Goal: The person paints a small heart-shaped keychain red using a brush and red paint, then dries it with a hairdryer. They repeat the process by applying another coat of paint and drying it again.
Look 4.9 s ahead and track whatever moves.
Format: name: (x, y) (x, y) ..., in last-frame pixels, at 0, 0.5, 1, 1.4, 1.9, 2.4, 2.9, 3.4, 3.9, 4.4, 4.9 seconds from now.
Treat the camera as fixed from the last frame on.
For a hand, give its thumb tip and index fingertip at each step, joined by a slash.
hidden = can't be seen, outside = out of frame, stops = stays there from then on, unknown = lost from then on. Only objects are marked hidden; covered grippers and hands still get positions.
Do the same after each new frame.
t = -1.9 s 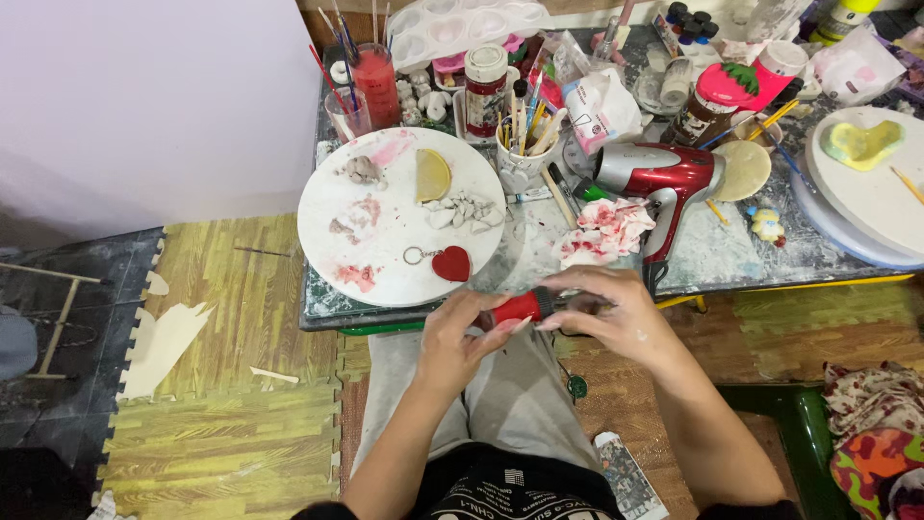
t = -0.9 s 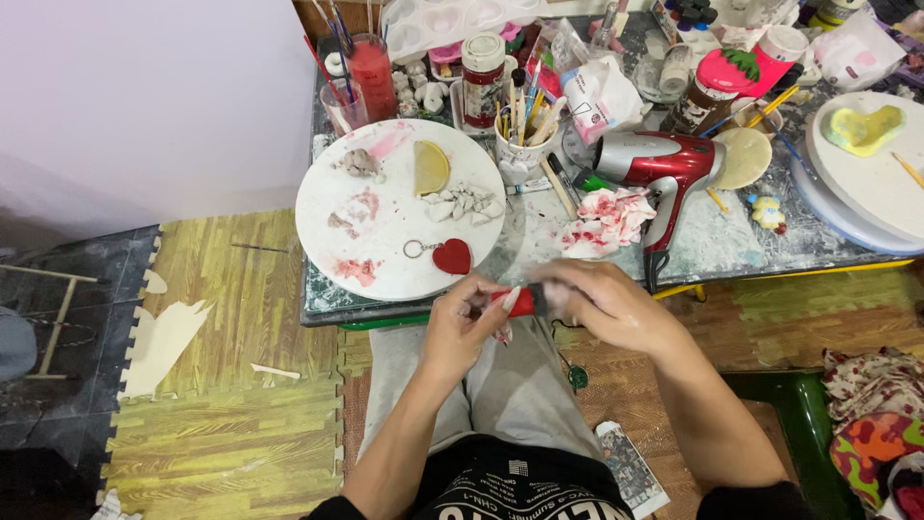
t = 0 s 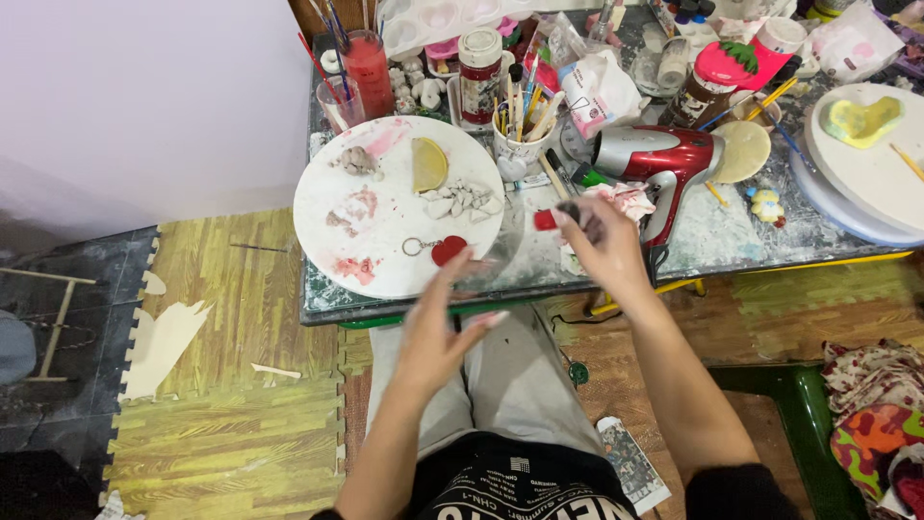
small red paint jar with black cap: (554, 217) (537, 207) stops
red and silver hairdryer: (661, 156) (661, 156) (664, 152) (725, 125) (505, 201) (436, 220) (427, 226) (422, 224) (420, 213) (439, 209) (434, 221)
left hand: (492, 313)/(470, 257) (426, 300)/(417, 281) (415, 307)/(414, 284) (417, 308)/(418, 285) (420, 314)/(420, 291) (420, 315)/(419, 293) (415, 305)/(408, 269) (414, 298)/(405, 244) (411, 291)/(399, 236) (429, 280)/(415, 228) (429, 295)/(415, 238)
right hand: (561, 226)/(563, 214) (616, 193)/(641, 178) (659, 199)/(676, 202) (692, 190)/(733, 178) (581, 246)/(607, 205) (541, 248)/(557, 205) (537, 245)/(552, 202) (530, 246)/(547, 202) (527, 237)/(538, 191) (538, 235)/(550, 189) (534, 243)/(547, 197)

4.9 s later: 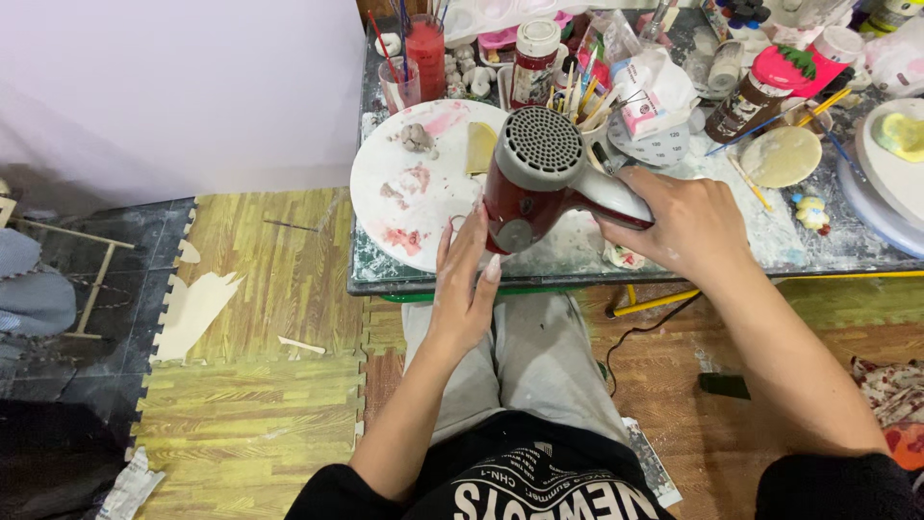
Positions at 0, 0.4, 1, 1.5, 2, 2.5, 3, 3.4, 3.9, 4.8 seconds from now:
red and silver hairdryer: (541, 178) (526, 176) (528, 164) (547, 159) (536, 167) (527, 164) (527, 167) (528, 164) (744, 110) (713, 151)
left hand: (495, 264)/(483, 209) (480, 263)/(466, 209) (483, 248)/(469, 197) (499, 242)/(484, 188) (492, 252)/(475, 199) (488, 247)/(470, 194) (489, 250)/(472, 199) (479, 246)/(469, 192) (487, 259)/(466, 214) (516, 254)/(479, 193)
right hand: (598, 225)/(617, 180) (588, 222)/(603, 178) (587, 214)/(606, 168) (603, 211)/(620, 161) (593, 217)/(607, 171) (589, 216)/(607, 169) (591, 214)/(609, 167) (595, 225)/(613, 171) (721, 188)/(735, 179) (705, 197)/(737, 177)

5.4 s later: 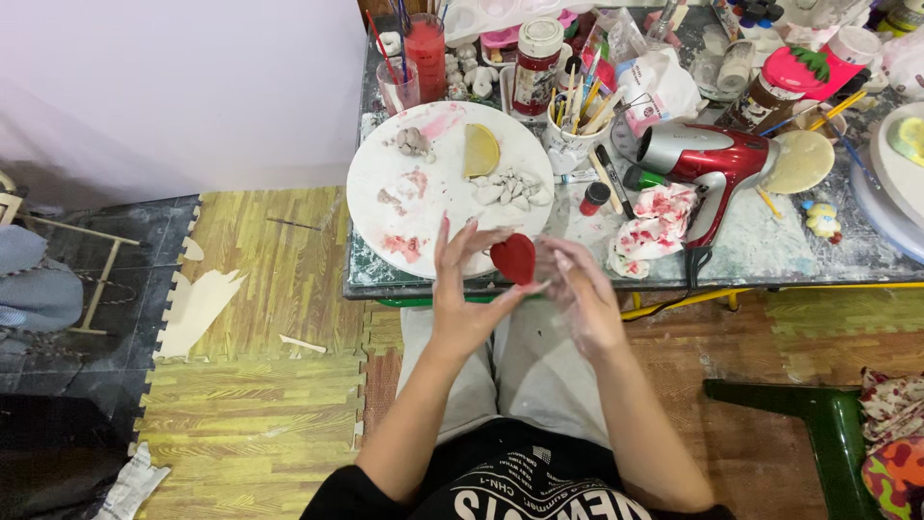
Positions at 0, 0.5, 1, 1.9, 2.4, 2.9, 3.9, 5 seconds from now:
red heart keychain: (513, 259) (496, 261) (509, 256) (531, 288) (516, 282) (496, 259) (499, 253) (486, 245)
left hand: (530, 288)/(472, 221) (468, 285)/(478, 226) (471, 265)/(503, 232) (520, 285)/(527, 270) (516, 285)/(519, 263) (503, 287)/(482, 243) (502, 273)/(487, 236) (504, 269)/(473, 232)
right hand: (564, 262)/(545, 244) (541, 285)/(532, 264) (552, 290)/(554, 278) (553, 260)/(553, 258) (542, 250)/(541, 247) (531, 244)/(529, 239) (521, 231)/(521, 221) (536, 249)/(532, 231)

